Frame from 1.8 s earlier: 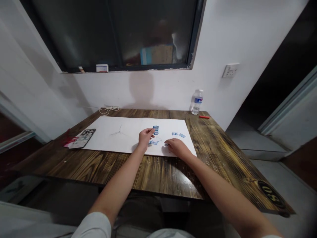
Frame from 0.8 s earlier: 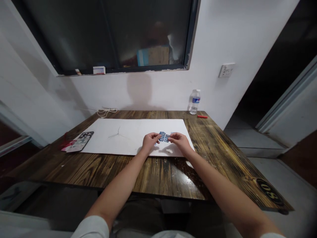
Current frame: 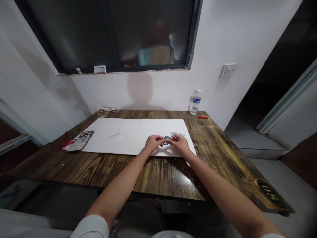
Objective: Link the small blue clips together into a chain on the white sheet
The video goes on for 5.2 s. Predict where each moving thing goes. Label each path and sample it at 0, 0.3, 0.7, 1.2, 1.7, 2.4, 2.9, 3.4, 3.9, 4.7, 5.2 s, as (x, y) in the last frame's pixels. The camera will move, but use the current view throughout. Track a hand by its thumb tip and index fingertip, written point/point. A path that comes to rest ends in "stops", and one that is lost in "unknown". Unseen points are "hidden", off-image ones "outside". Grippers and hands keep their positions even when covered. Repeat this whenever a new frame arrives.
bunch of small blue clips: (166, 141) (163, 137) (156, 132) (155, 130) (154, 130) (154, 131) (159, 134) (163, 137) (165, 140) (167, 141) (157, 133)
small blue clip: hidden hidden hidden hidden hidden (161, 138) (168, 140) (169, 140) (167, 140) hidden hidden
left hand: (167, 140)/(166, 141) (164, 136)/(162, 137) (156, 131)/(155, 132) (154, 129)/(153, 130) (154, 130)/(153, 131) (154, 130)/(154, 131) (159, 133)/(157, 134) (164, 136)/(162, 137) (166, 139)/(165, 140) (168, 140)/(166, 142) (157, 132)/(156, 132)
right hand: (166, 140)/(170, 141) (167, 138)/(169, 141) (165, 142)/(165, 144) (158, 141)/(157, 139) (159, 142)/(158, 143) (161, 136)/(162, 137) (169, 137)/(171, 137) (168, 139)/(172, 136) (168, 139)/(171, 143) stops

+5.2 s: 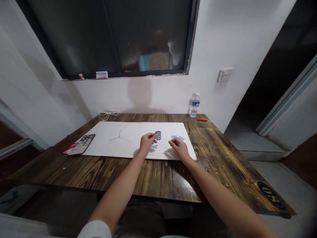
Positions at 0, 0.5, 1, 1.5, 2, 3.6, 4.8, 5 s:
bunch of small blue clips: (158, 136) (156, 134) (154, 133) (155, 134) (160, 136) (155, 133) (151, 131) (151, 132)
small blue clip: hidden hidden (158, 147) (164, 142) (165, 139) hidden hidden hidden
left hand: (158, 134)/(157, 135) (155, 133)/(154, 134) (154, 132)/(153, 133) (155, 133)/(154, 134) (160, 135)/(158, 136) (154, 132)/(153, 133) (150, 131)/(150, 131) (151, 131)/(150, 132)
right hand: (169, 141)/(171, 144) (164, 147)/(163, 144) (165, 145)/(162, 146) (165, 141)/(165, 141) (166, 139)/(167, 138) (163, 143)/(164, 145) (160, 145)/(156, 145) (160, 145)/(156, 144)

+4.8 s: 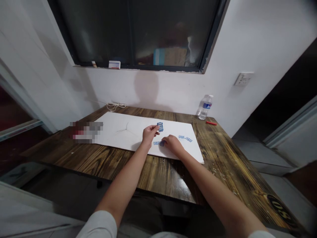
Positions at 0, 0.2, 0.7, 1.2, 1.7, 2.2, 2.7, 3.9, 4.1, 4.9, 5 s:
bunch of small blue clips: (160, 127) (160, 127) (163, 130) (168, 134) (169, 136) (163, 131) (165, 132) (169, 137) (170, 138) (166, 133) (162, 129)
small blue clip: (162, 143) (163, 143) (169, 135) (170, 134) hidden hidden hidden hidden hidden hidden hidden
left hand: (160, 126)/(159, 127) (160, 127)/(159, 128) (163, 129)/(162, 130) (169, 133)/(167, 134) (170, 136)/(168, 137) (164, 130)/(162, 130) (165, 131)/(163, 132) (170, 136)/(168, 137) (171, 137)/(168, 138) (167, 131)/(165, 132) (162, 129)/(161, 130)
right hand: (166, 142)/(162, 142) (167, 142)/(163, 140) (170, 135)/(170, 134) (170, 135)/(172, 136) (171, 136)/(172, 133) (174, 137)/(174, 133) (170, 140)/(169, 140) (172, 134)/(174, 137) (172, 135)/(174, 137) (172, 133)/(170, 138) (165, 140)/(165, 139)

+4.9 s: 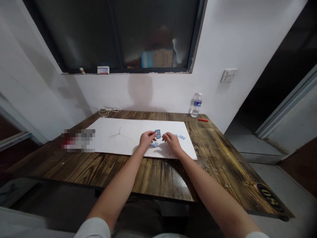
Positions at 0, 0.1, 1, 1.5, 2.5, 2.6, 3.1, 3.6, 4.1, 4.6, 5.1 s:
bunch of small blue clips: (158, 134) (154, 131) (153, 131) (153, 130) (161, 136) (161, 136) (161, 137) (152, 129) stops
small blue clip: (156, 145) (156, 145) (154, 146) (155, 146) (163, 136) hidden hidden hidden hidden hidden hidden
left hand: (158, 133)/(157, 134) (154, 131)/(153, 132) (153, 130)/(152, 131) (153, 130)/(152, 131) (161, 136)/(159, 137) (161, 136)/(159, 137) (162, 137)/(160, 138) (151, 129)/(150, 129) stops
right hand: (163, 134)/(162, 139) (158, 141)/(158, 141) (157, 148)/(155, 147) (157, 146)/(156, 146) (163, 134)/(164, 135) (163, 134)/(164, 136) (162, 136)/(164, 138) (153, 146)/(152, 142) (151, 152)/(151, 149) (152, 151)/(152, 152) (154, 149)/(152, 149)

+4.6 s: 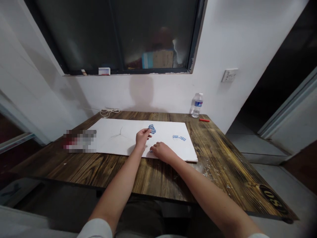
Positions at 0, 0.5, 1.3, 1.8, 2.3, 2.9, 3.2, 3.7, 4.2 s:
bunch of small blue clips: (152, 129) (152, 129) (159, 135) (159, 134) stops
small blue clip: (151, 150) (155, 144) (160, 134) hidden hidden hidden hidden hidden hidden
small blue clip: (183, 138) (183, 138) (183, 138) (183, 138) (183, 138) (181, 137) (181, 137) (182, 137) (169, 133)
left hand: (151, 129)/(151, 130) (151, 129)/(151, 130) (159, 134)/(158, 135) (159, 134)/(158, 135) (157, 133)/(156, 134) stops
right hand: (153, 152)/(153, 152) (155, 149)/(153, 149) (161, 137)/(158, 133) (162, 137)/(158, 134) (161, 137)/(158, 133) (180, 137)/(183, 136) (180, 138)/(182, 138) (180, 138)/(182, 137) (168, 133)/(168, 133)

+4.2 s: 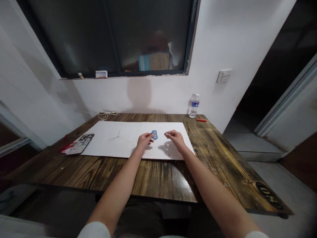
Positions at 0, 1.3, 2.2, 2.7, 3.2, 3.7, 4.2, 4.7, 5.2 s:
bunch of small blue clips: (155, 135) (160, 139) (158, 137) stops
small blue clip: (174, 137) (174, 137) (173, 140) (173, 140) (173, 140) (163, 133) (161, 135) hidden hidden
left hand: (154, 134)/(153, 136) (161, 139)/(159, 140) (158, 137)/(156, 138) stops
right hand: (166, 134)/(166, 134) (178, 127)/(176, 132) (174, 141)/(175, 140) (174, 141)/(175, 141) (174, 141)/(175, 139) (165, 133)/(166, 135) (161, 136)/(163, 139) (160, 137)/(161, 138) (170, 131)/(170, 133)

